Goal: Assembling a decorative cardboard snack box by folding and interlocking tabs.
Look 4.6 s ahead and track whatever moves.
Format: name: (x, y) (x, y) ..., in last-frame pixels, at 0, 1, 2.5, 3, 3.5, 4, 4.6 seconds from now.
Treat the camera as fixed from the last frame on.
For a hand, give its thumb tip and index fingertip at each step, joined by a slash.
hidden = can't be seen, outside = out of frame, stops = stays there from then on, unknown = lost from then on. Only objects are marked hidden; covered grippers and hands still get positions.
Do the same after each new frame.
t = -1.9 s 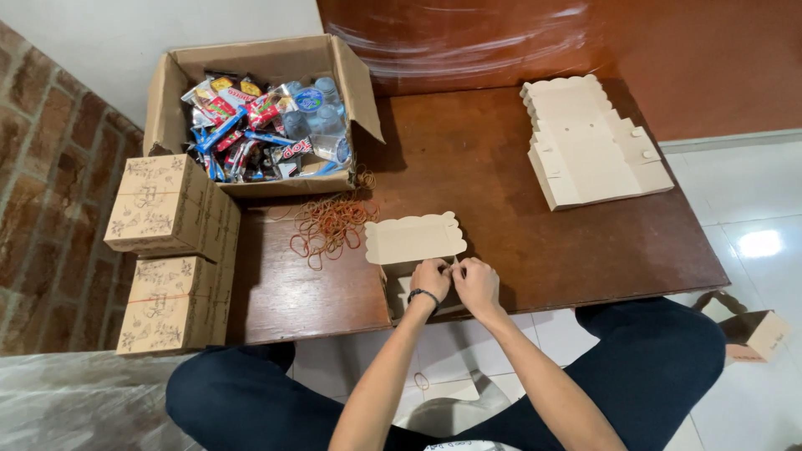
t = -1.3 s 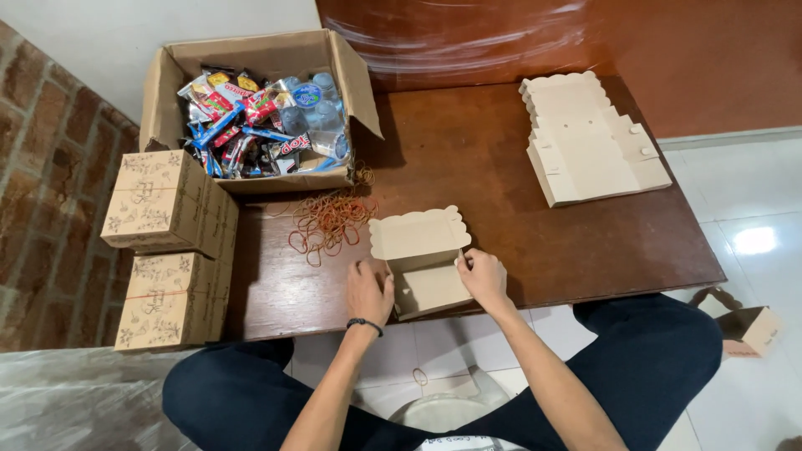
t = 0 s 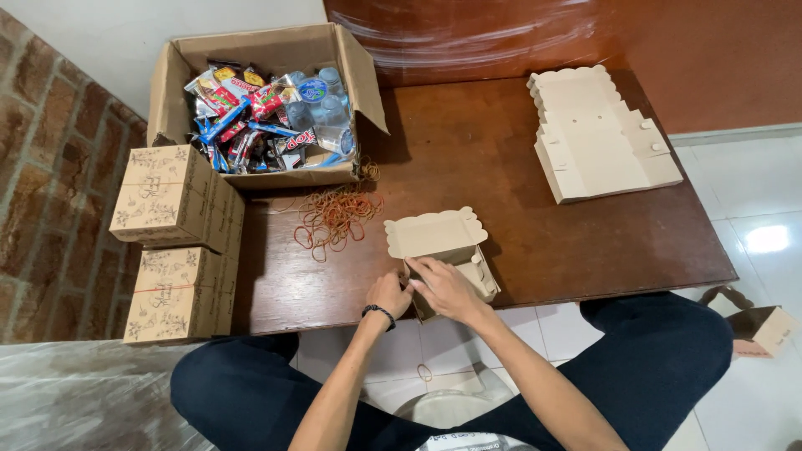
left hand: (415, 284)/(402, 283) (416, 289)/(405, 278) (400, 276)/(407, 282) (402, 274)/(407, 281) stops
right hand: (414, 281)/(405, 260) (419, 289)/(404, 275) (410, 299)/(404, 268) stops

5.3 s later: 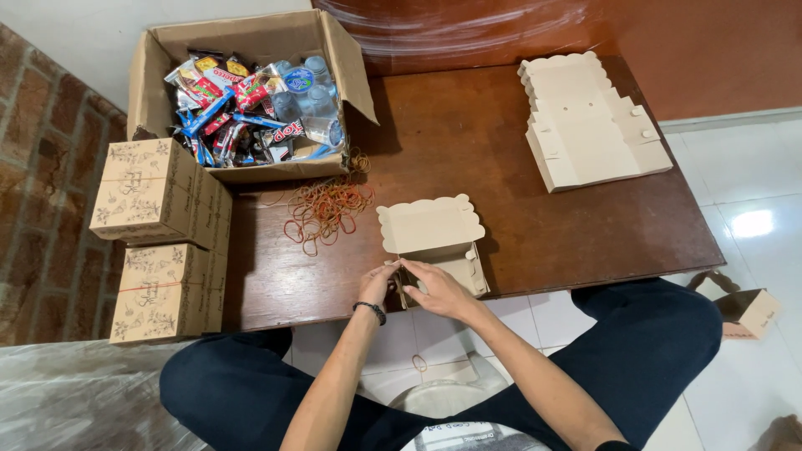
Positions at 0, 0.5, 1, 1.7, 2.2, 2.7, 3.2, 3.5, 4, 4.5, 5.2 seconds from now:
right hand: (406, 286)/(400, 260) (408, 283)/(401, 260) (406, 281)/(398, 263) (407, 286)/(401, 253) (409, 263)/(406, 265) (410, 263)/(408, 266) (409, 267)/(407, 269) (409, 266)/(407, 266) (408, 269)/(406, 268) stops

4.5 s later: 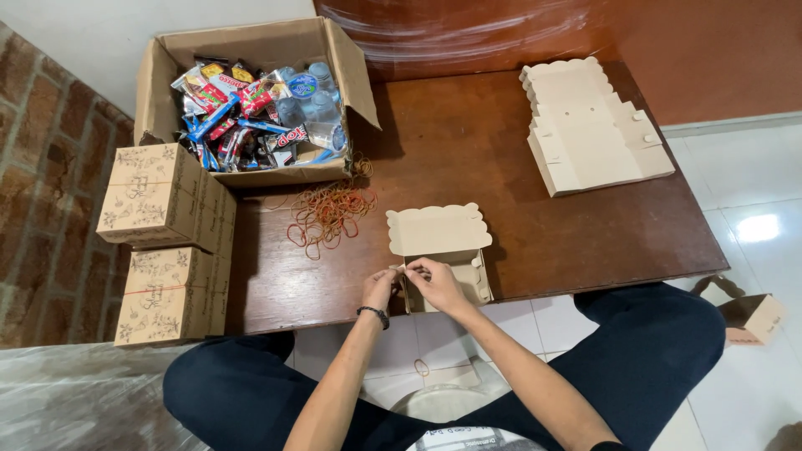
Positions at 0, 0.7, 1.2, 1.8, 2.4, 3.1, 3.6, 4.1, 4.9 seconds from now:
small kraft snack box with scalloped lid: (441, 258) (438, 258) (439, 258) (434, 257) (422, 252) stops
left hand: (401, 270)/(403, 274) (405, 271)/(404, 272) (400, 268)/(397, 274) (393, 266)/(394, 270) (386, 266)/(390, 270) (386, 260)/(389, 271) (391, 255)/(390, 266) (394, 264)/(392, 275) (389, 268)/(390, 284)
right hand: (407, 272)/(405, 269) (404, 276)/(401, 263) (407, 293)/(403, 267) (397, 293)/(396, 266) (385, 298)/(387, 266) (386, 301)/(391, 267) (390, 303)/(393, 265) (396, 294)/(396, 263) (449, 245)/(451, 227)

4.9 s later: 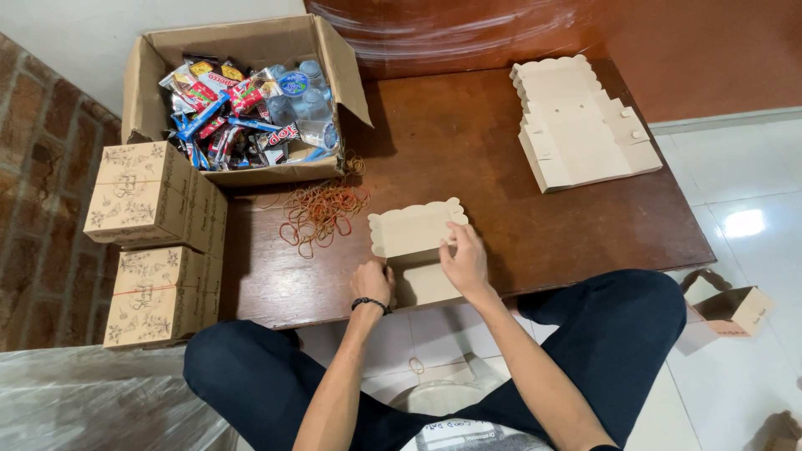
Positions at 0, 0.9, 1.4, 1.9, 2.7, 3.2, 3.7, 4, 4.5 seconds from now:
small kraft snack box with scalloped lid: (421, 254) (421, 251) (425, 262) (426, 273) (428, 272) (430, 273) (441, 267) (438, 262) (421, 262)
left hand: (385, 267)/(386, 283) (398, 246)/(372, 229) (373, 239)/(365, 213) (370, 249)/(384, 251) (385, 246)/(379, 223) (386, 253)/(393, 245) (400, 263)/(409, 256) (398, 263)/(408, 258) (386, 256)/(394, 249)
right hand: (444, 243)/(446, 226) (454, 234)/(454, 224) (461, 228)/(465, 199) (467, 235)/(452, 234) (462, 239)/(455, 230) (431, 239)/(428, 224) (406, 263)/(403, 255) (408, 259)/(410, 258) (434, 246)/(435, 245)

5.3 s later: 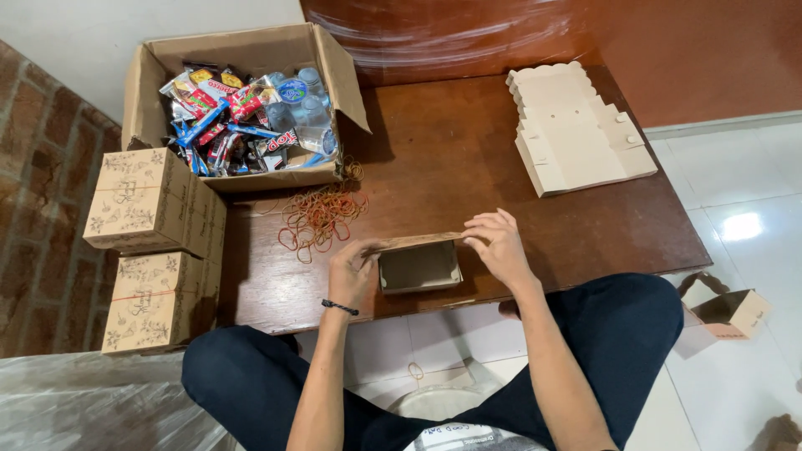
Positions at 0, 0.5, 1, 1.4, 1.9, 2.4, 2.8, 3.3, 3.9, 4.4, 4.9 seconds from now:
small kraft snack box with scalloped lid: (419, 263) (419, 261) (428, 261) (430, 258) (447, 256) (454, 247) stops
left hand: (377, 257)/(386, 245) (368, 260)/(371, 230) (376, 258)/(385, 244) (383, 257)/(389, 245) (397, 268)/(407, 252) (398, 259)/(408, 254) (407, 263)/(409, 257) stops
right hand: (463, 240)/(462, 240) (464, 231)/(461, 227) (482, 220)/(489, 207) (409, 267)/(414, 284) (400, 265)/(403, 256) (402, 265)/(410, 257) (414, 257)/(419, 265) (413, 261)/(414, 260) stops

